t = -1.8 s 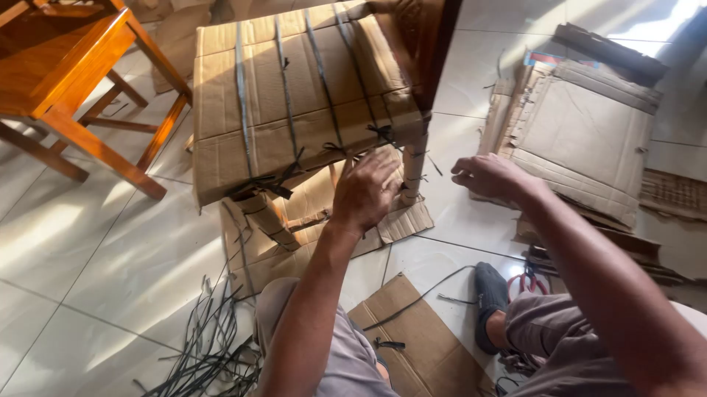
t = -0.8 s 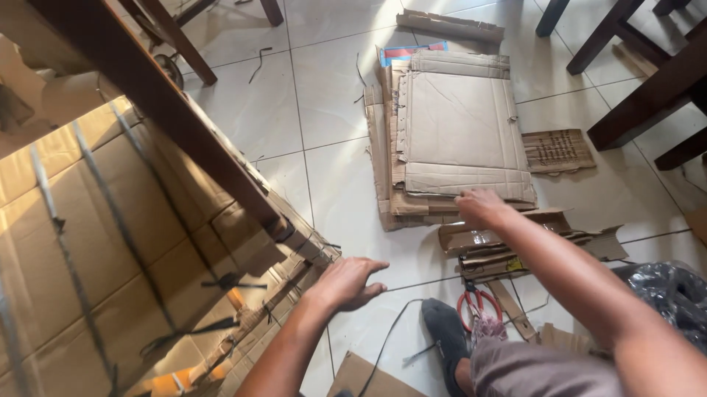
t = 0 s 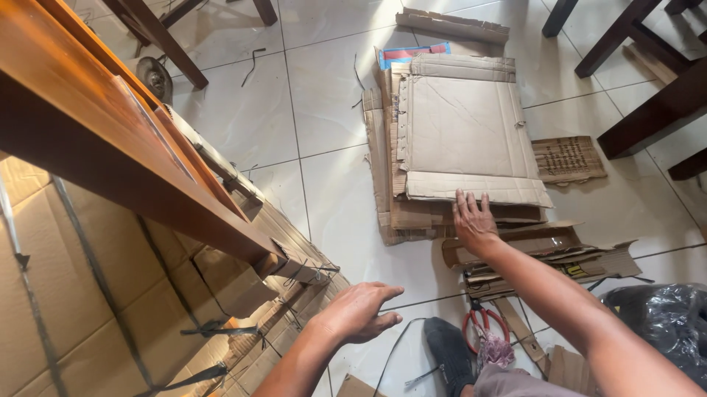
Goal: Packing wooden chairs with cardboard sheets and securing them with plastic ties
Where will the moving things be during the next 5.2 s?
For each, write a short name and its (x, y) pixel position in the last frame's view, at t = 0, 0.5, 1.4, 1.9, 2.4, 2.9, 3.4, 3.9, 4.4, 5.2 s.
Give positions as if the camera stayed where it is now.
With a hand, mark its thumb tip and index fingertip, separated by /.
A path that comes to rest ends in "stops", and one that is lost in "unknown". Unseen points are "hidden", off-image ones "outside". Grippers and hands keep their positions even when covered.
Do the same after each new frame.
pale creased square cardboard sheet: (467, 131) (459, 181) (477, 155) (483, 169) (528, 184) (521, 87) stops
small cardboard sheet with blue label: hidden (409, 145) (409, 145) (409, 145) (409, 145) (429, 131) (418, 127) (397, 127) (389, 132) (518, 161)
large folded tan cardboard sheet: (389, 132) (389, 132) (389, 132) (389, 132) (389, 132) (388, 152) (385, 144) (352, 136) (338, 145) (365, 157)
left hand: (397, 319)/(396, 291) (394, 320)/(394, 290) (397, 382)/(407, 344) outside/(390, 373) (386, 269)/(383, 256) (400, 244)/(384, 241) (404, 236)/(396, 234) (354, 220)/(345, 214) (328, 215)/(317, 210) (319, 214)/(298, 203)
right hand: (464, 223)/(457, 197) (446, 259)/(439, 253) (459, 222)/(454, 197) (468, 230)/(464, 213) (498, 266)/(503, 241) (409, 231)/(419, 209) (398, 220)/(423, 193) (395, 220)/(407, 191) (420, 212)/(419, 195) (452, 222)/(444, 243)

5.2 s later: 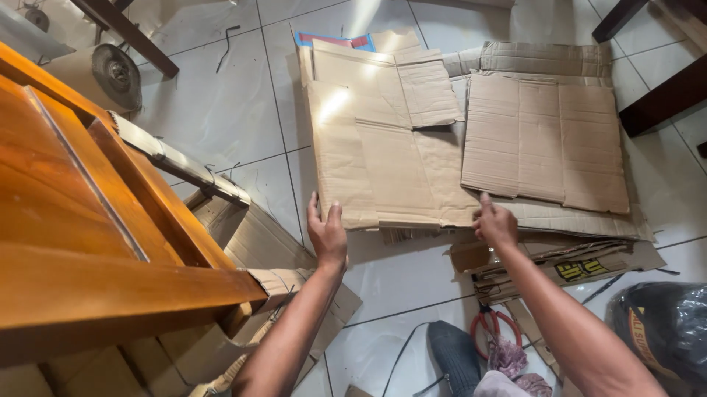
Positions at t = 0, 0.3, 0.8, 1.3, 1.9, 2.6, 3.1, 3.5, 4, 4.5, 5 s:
large folded tan cardboard sheet: (387, 143) (365, 133) (394, 148) (491, 179) (299, 275) (178, 143) outside hidden hidden hidden hidden
left hand: (339, 204)/(315, 193) (329, 188)/(300, 170) (352, 213)/(321, 205) (490, 393)/(436, 300) outside/(375, 359) (361, 272)/(344, 247) unknown
right hand: (483, 195)/(475, 217) (446, 203)/(449, 220) (462, 212)/(450, 189) (505, 215)/(521, 177) (436, 368)/(411, 313) (393, 300)/(381, 231) (412, 343)/(367, 244) unknown

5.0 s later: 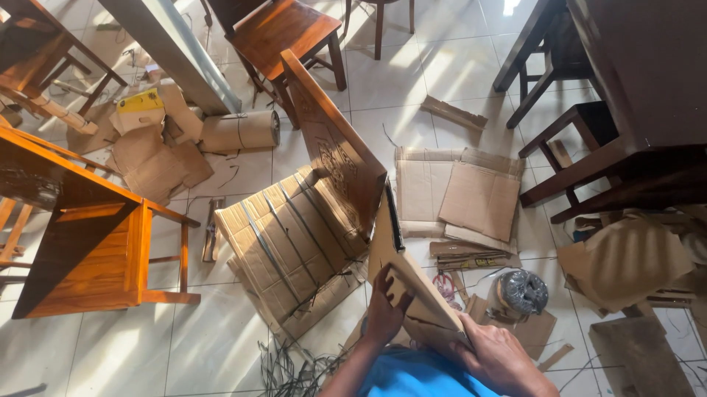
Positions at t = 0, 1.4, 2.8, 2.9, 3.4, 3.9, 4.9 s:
large folded tan cardboard sheet: (407, 276) (446, 292) (456, 273) (459, 276) (459, 274) (478, 275) (459, 259)
left hand: (415, 291)/(390, 264) (437, 278)/(415, 260) (402, 248)/(386, 253) (400, 247)/(387, 252) (423, 243)/(406, 248) (461, 243)/(436, 241) (431, 180)/(412, 192)
right hand: (458, 345)/(457, 315) (515, 345)/(498, 312) (545, 305)/(522, 265) (547, 320)/(519, 272) (555, 308)/(524, 279) (595, 326)/(566, 293) (587, 290)/(557, 252)

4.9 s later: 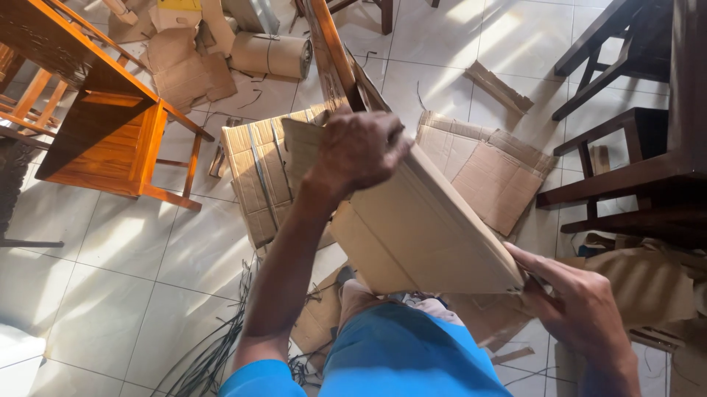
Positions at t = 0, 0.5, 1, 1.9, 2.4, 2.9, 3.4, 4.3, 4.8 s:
large folded tan cardboard sheet: (414, 226) (374, 186) (351, 158) (332, 94) (324, 62) (329, 80) (308, 80) (304, 87) (309, 93)
left hand: (410, 139)/(389, 147) (350, 110)/(341, 92) (379, 229)/(350, 204) (356, 179)/(334, 152) (355, 154)/(330, 118) (341, 175)/(334, 179) (330, 179)/(324, 170) (298, 197)/(290, 189) (296, 219)/(303, 215)
right hand: (529, 291)/(515, 247) (443, 216)/(428, 190) (414, 202)/(400, 182) (389, 141)/(381, 136) (371, 115)/(365, 96) (366, 130)/(370, 91) (372, 132)/(357, 122) (401, 107)/(392, 106) (401, 101)/(394, 106)

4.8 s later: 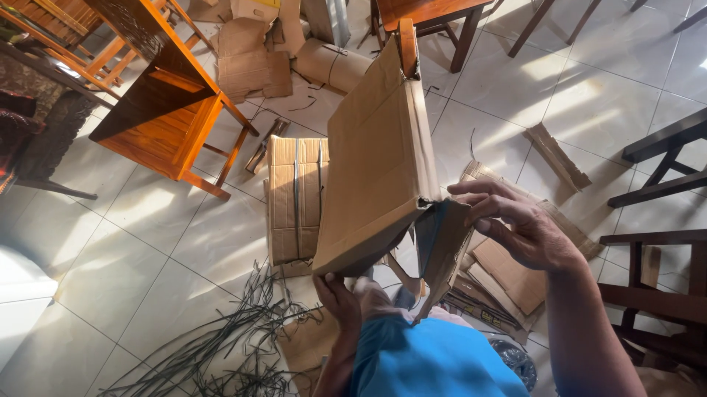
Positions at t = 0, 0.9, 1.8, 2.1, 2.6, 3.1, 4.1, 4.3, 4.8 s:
large folded tan cardboard sheet: (376, 165) (403, 147) (398, 144) (400, 145) (406, 143) (444, 141) (402, 137) (403, 136) (403, 131)
left hand: (327, 276)/(335, 271) (422, 241)/(405, 241) (442, 232)/(439, 243) (445, 238)/(447, 232) (444, 229)/(446, 233) (441, 225)/(442, 230) (399, 225)/(395, 199) (373, 213)/(391, 202) (358, 223)/(357, 208)
right hand: (478, 226)/(468, 226) (452, 256)/(462, 227) (505, 232)/(485, 215) (482, 259)/(482, 233) (503, 235)/(496, 211) (499, 242)/(495, 225) (420, 281)/(425, 233) (413, 254)/(422, 227) (397, 222)/(423, 190)

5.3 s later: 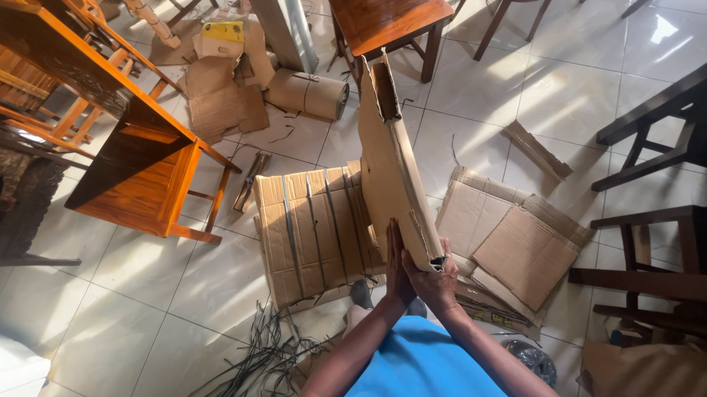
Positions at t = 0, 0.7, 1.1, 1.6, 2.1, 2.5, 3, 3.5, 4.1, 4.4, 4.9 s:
left hand: (421, 254)/(399, 224) (400, 255)/(399, 219) (422, 308)/(422, 295) (467, 315)/(476, 282) (434, 273)/(434, 269) (425, 270)/(421, 263) (418, 281)/(416, 282) (367, 273)/(366, 262) (420, 277)/(388, 254) (435, 260)/(396, 233) (427, 254)/(400, 233)
right hand: (399, 252)/(424, 240) (407, 252)/(424, 247) (455, 283)/(455, 251) (452, 349)/(481, 254) (472, 308)/(476, 272) (474, 306)/(477, 268) (469, 307)/(469, 268) (430, 341)/(435, 275) (409, 269)/(425, 250) (416, 275)/(426, 255) (410, 248)/(411, 206)

